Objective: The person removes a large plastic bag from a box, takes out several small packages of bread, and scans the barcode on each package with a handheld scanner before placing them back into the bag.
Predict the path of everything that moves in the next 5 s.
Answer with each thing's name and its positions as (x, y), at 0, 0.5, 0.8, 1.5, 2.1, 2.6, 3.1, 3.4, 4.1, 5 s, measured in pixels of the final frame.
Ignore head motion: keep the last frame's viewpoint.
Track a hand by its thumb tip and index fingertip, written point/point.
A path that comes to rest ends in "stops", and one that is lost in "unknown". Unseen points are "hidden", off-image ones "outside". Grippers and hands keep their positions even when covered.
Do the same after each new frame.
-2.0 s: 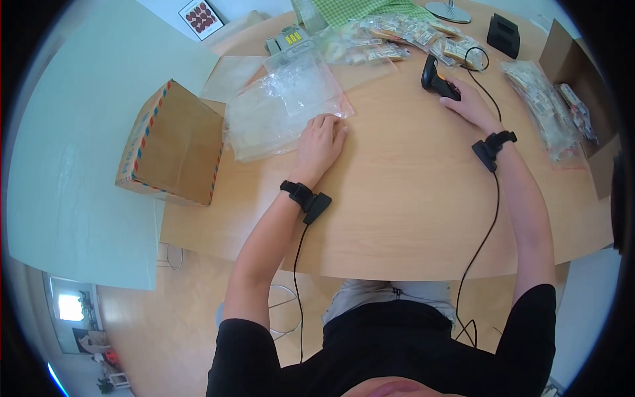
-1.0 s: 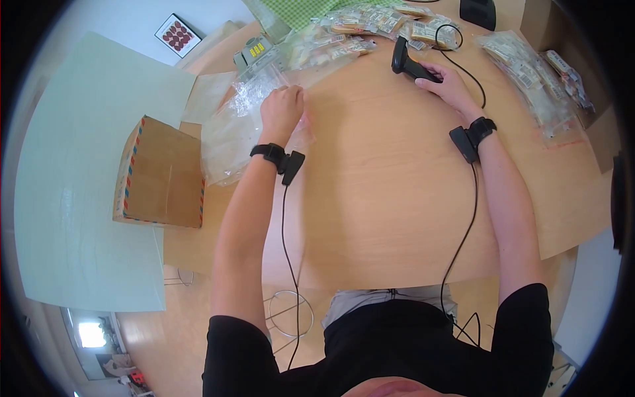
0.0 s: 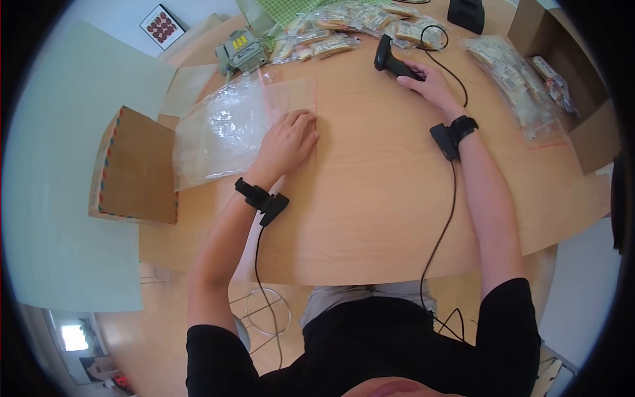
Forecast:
black handheld barcode scanner: (393, 63) (366, 69) (389, 69) (348, 78) (303, 91) (303, 91) (410, 79) (396, 71) (357, 76) (414, 74)
small packet of sliced bread: hidden hidden hidden hidden (342, 61) (317, 110) (320, 111) (318, 111) (319, 111) (326, 123)
left hand: (315, 134)/(311, 118) (313, 119)/(305, 101) (310, 119)/(302, 102) (306, 120)/(297, 102) (306, 121)/(297, 102) (314, 122)/(308, 99) (306, 118)/(301, 102) (315, 122)/(297, 101) (317, 123)/(299, 102) (326, 134)/(314, 104)
right hand: (398, 80)/(401, 62) (411, 84)/(413, 65) (439, 84)/(442, 66) (358, 44)/(375, 11) (358, 78)/(353, 55) (353, 129)/(335, 101) (436, 96)/(435, 65) (420, 86)/(417, 61) (376, 92)/(375, 67) (404, 74)/(407, 58)

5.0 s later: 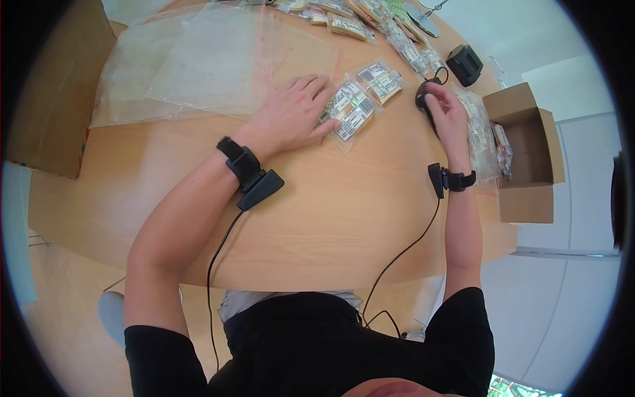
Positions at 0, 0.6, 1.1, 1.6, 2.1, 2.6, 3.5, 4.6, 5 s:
large clear zip bag: (248, 67) (253, 66) (251, 68) (249, 69) (243, 70) (242, 72) (241, 71) (260, 73) (271, 67)
small packet of sliced bread: (348, 109) (346, 124) (353, 134) (357, 83) (290, 44) (281, 41) (256, 36) stops
left hand: (337, 120)/(337, 81) (323, 98)/(314, 85) (310, 87)/(299, 85) (315, 75)/(306, 74) (317, 74)/(308, 73) (313, 73)/(305, 66) (324, 80)/(297, 45) (317, 93)/(310, 69) (325, 88)/(314, 64)
right hand: (423, 100)/(429, 86) (359, 119)/(370, 97) (368, 123)/(366, 109) (373, 81)/(369, 77) (312, 59)/(307, 53) (311, 49)/(311, 50) (302, 80)/(288, 53) (382, 89)/(400, 68) (406, 72)/(402, 69)

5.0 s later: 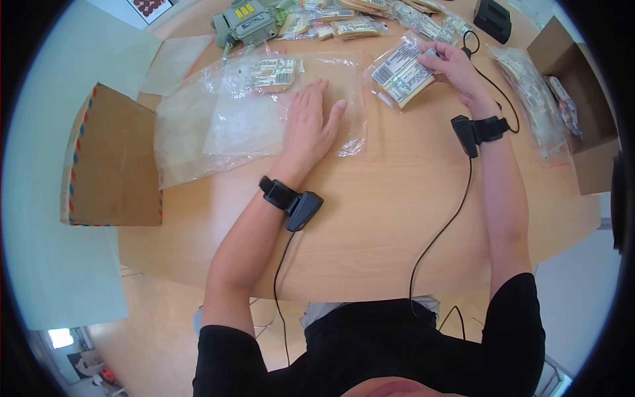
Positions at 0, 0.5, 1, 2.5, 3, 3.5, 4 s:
black handheld barcode scanner: (469, 79) (469, 79) (477, 88) (437, 55) (436, 59) stops
small packet of sliced bread: (403, 73) (366, 79) (353, 76) (355, 82) (357, 81) (361, 87) (399, 70)
left hand: (342, 105)/(325, 85) (339, 102)/(336, 94) (331, 93)/(332, 93) (334, 97)/(331, 100) (332, 99)/(333, 98) (338, 100)/(333, 102) (343, 117)/(332, 107)
right hand: (419, 56)/(416, 52) (390, 67)/(383, 60) (467, 69)/(476, 44) (434, 68)/(440, 39) (431, 72)/(441, 42) (384, 77)/(379, 62) (416, 51)/(408, 54)

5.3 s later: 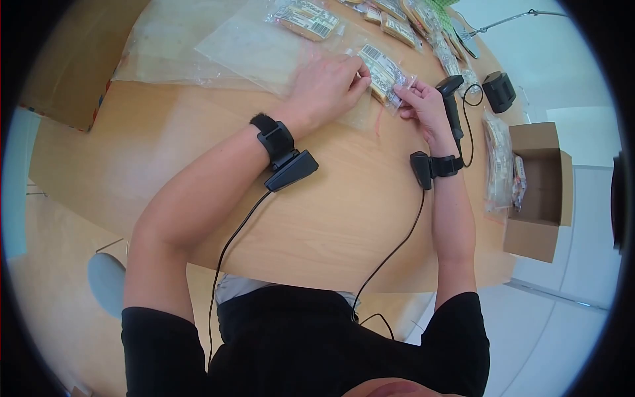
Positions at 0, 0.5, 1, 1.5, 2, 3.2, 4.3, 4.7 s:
black handheld barcode scanner: (449, 101) (449, 101) (449, 101) (449, 101) (449, 101) (449, 101) (452, 88) (433, 93)
large clear zip bag: (298, 56) (287, 54) (284, 55) (283, 53) (283, 53) (300, 57) (331, 59) (331, 59)
small packet of sliced bread: (380, 73) (350, 48) (352, 51) (340, 44) (349, 51) stops
small packet of sliced bread: hidden hidden hidden hidden hidden (412, 95) (445, 114) (445, 114)
left hand: (367, 80)/(359, 76) (363, 77)/(357, 71) (359, 83)/(354, 54) (359, 80)/(358, 53) (365, 90)/(371, 69) (367, 96)/(386, 78) unknown
right hand: (396, 87)/(395, 86) (376, 64)/(381, 59) (375, 81)/(376, 68) (374, 62)/(376, 47) (390, 39)/(412, 22) (406, 115)/(407, 94) (452, 102)/(460, 79) (440, 115)/(441, 76)

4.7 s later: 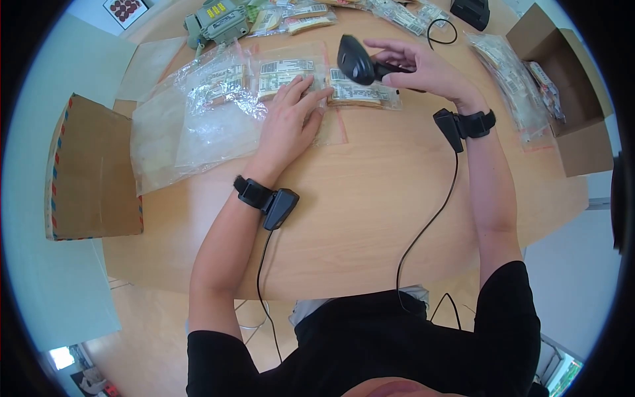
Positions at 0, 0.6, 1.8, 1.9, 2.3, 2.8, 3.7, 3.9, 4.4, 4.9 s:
black handheld barcode scanner: (367, 66) (412, 46) (403, 50) stops
large clear zip bag: (261, 105) (261, 105) (241, 105) (236, 105) (224, 110) (214, 117) (212, 123) (211, 124) (208, 125) (223, 118)
small packet of sliced bread: (358, 89) (358, 89) (345, 89) (343, 86) (336, 87) (292, 109) (243, 119) (245, 117) (234, 121) (237, 119)
left hand: (320, 109)/(329, 89) (326, 115)/(333, 93) (308, 98)/(301, 99) (301, 94)/(295, 95) (302, 96)/(297, 96) (299, 95)/(293, 94) (300, 96)/(294, 95) (299, 96)/(292, 96) (295, 96)/(291, 96) (308, 100)/(299, 98)
right hand: (386, 81)/(367, 43) (411, 59)/(416, 28) (378, 103)/(361, 73) (382, 95)/(364, 71) (368, 102)/(350, 71) (341, 101)/(322, 93) (327, 138)/(312, 134) (331, 118)/(313, 110) (322, 132)/(307, 130) (317, 111)/(298, 98)

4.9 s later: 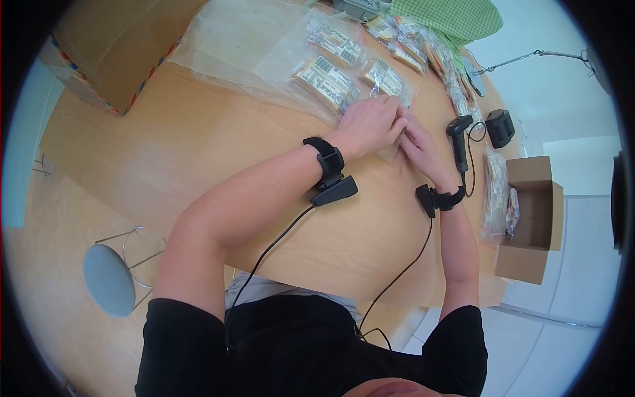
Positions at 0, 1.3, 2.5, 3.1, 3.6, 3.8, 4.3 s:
black handheld barcode scanner: (458, 138) (458, 138) (458, 138) (457, 141) (472, 122) (473, 121) (455, 114)
large clear zip bag: (332, 73) (348, 80) (382, 95) stops
small packet of sliced bread: hidden (458, 91) (420, 115) (408, 92) (409, 90) (409, 91) (413, 95)
left hand: (403, 122)/(393, 113) (394, 124)/(394, 118) (408, 115)/(401, 101) (397, 94)/(389, 81) (395, 95)/(389, 79) (394, 95)/(390, 79) (398, 99)/(396, 83)
right hand: (397, 133)/(390, 112) (435, 92)/(442, 96) (465, 115)/(454, 111) (459, 140)/(466, 137) (469, 136)/(473, 117) (474, 140)/(479, 114) (456, 136)/(464, 106)

